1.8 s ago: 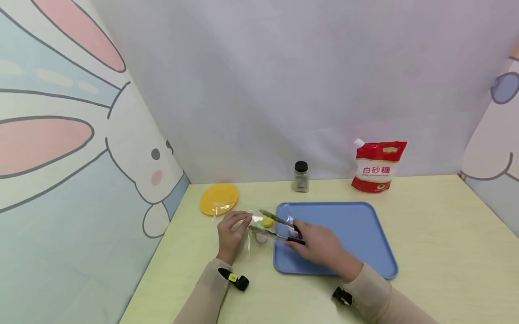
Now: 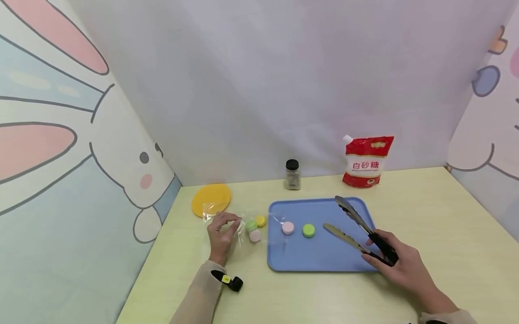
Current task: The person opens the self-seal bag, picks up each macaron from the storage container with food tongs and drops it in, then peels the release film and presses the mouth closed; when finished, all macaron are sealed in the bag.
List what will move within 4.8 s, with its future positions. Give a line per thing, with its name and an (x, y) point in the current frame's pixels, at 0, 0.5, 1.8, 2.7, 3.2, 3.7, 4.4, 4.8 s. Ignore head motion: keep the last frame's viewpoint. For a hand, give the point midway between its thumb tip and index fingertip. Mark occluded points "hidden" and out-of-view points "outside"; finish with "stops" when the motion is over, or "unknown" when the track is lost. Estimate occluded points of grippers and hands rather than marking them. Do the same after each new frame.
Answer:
metal tongs with black handles: (363, 236) (362, 237) hidden (359, 238) (359, 239) (343, 245) (339, 242) (332, 237)
green macaron: (309, 230) (309, 230) (309, 230) (309, 230) (309, 230) (309, 230) (312, 222) (304, 218)

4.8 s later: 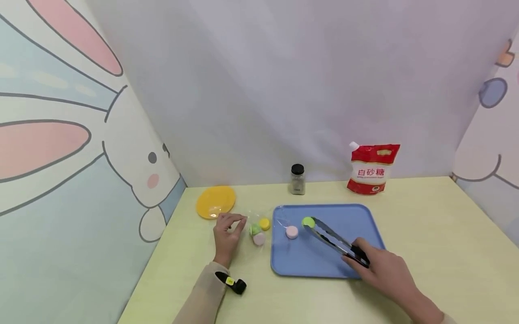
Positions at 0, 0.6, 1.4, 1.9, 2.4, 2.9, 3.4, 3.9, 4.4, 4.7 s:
metal tongs with black handles: (337, 242) (294, 236) (273, 231) (279, 230) (329, 226) (361, 227) (360, 227) (356, 230) (332, 248) (324, 246)
green macaron: (308, 222) (266, 225) (252, 225) (249, 227) stops
right hand: (352, 261) (306, 251) (283, 244) (292, 245) (337, 240) (368, 239) (368, 240) (363, 242) (341, 260) (333, 257)

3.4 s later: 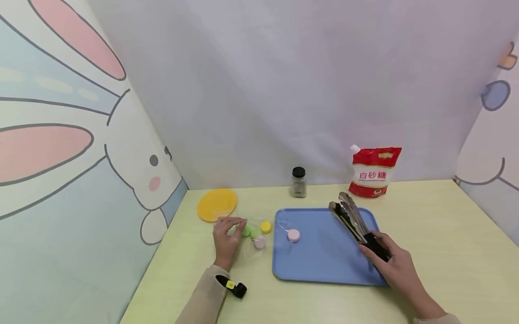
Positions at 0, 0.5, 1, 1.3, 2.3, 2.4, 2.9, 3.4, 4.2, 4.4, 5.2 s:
metal tongs with black handles: (362, 230) (357, 233) (333, 251) (325, 248) (339, 247) (339, 247) (339, 246) (326, 245) (271, 235) (279, 237) (433, 250)
pink macaron: (294, 235) (294, 235) (294, 235) (294, 235) (321, 230) (320, 231) (321, 230) (306, 230) (253, 227) (255, 231) (255, 231)
left hand: (244, 225) (246, 224) (244, 223) (244, 223) (246, 224) (246, 224) (245, 224) (246, 223) (244, 223) (245, 223) (258, 206)
right hand: (369, 243) (365, 246) (342, 264) (334, 261) (349, 263) (348, 262) (349, 262) (336, 261) (282, 249) (291, 250) (439, 258)

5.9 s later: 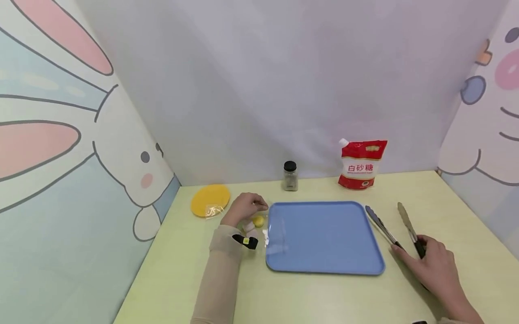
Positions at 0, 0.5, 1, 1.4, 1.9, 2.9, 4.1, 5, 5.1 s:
metal tongs with black handles: (405, 243) (406, 245) (401, 245) (419, 251) stops
clear self-seal bag: (259, 227) (252, 210) (254, 209) (266, 214) (274, 220) (311, 211) (314, 228) stops
left hand: (266, 209) (239, 190) (242, 188) (255, 192) (256, 192) (282, 193) (297, 220) stops
right hand: (413, 246) (412, 247) (385, 242) (312, 209) (299, 196) (333, 169) (293, 217) (294, 210) (297, 208)

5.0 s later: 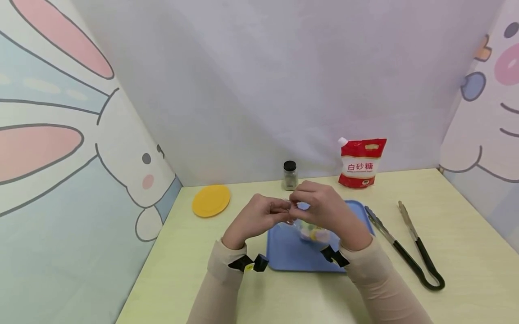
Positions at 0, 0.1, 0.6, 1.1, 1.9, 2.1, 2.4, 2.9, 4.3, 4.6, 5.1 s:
clear self-seal bag: (312, 229) (313, 229) (313, 227) (311, 232) (310, 230) (309, 225) (308, 221) (294, 217) (287, 218) (292, 212) (304, 218)
thin release film strip: hidden hidden hidden hidden hidden (311, 192) (316, 186) (336, 182) hidden hidden hidden
left hand: (296, 217) (297, 219) (296, 214) (295, 213) (294, 214) (290, 211) (281, 200) (267, 191) (268, 183) (265, 184) (272, 191)
right hand: (291, 209) (294, 207) (314, 187) (289, 210) (294, 195) (314, 178) (334, 168) (381, 155) (318, 215) (323, 200) (330, 193)

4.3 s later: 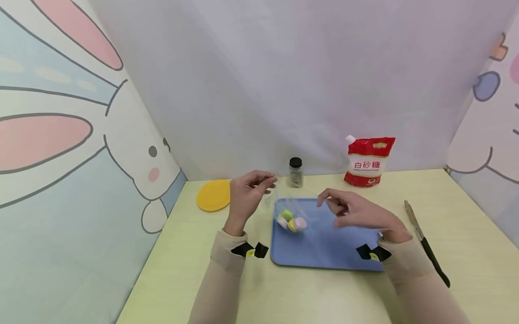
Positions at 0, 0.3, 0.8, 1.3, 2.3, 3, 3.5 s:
clear self-seal bag: (294, 214) (299, 209) (310, 215) (309, 218) (308, 216) (308, 220) hidden
left hand: (275, 180) (273, 180) (280, 187) (277, 189) (282, 193) (288, 199) unknown
right hand: (325, 212) (331, 198) (337, 191) (339, 191) (339, 193) (333, 190) unknown

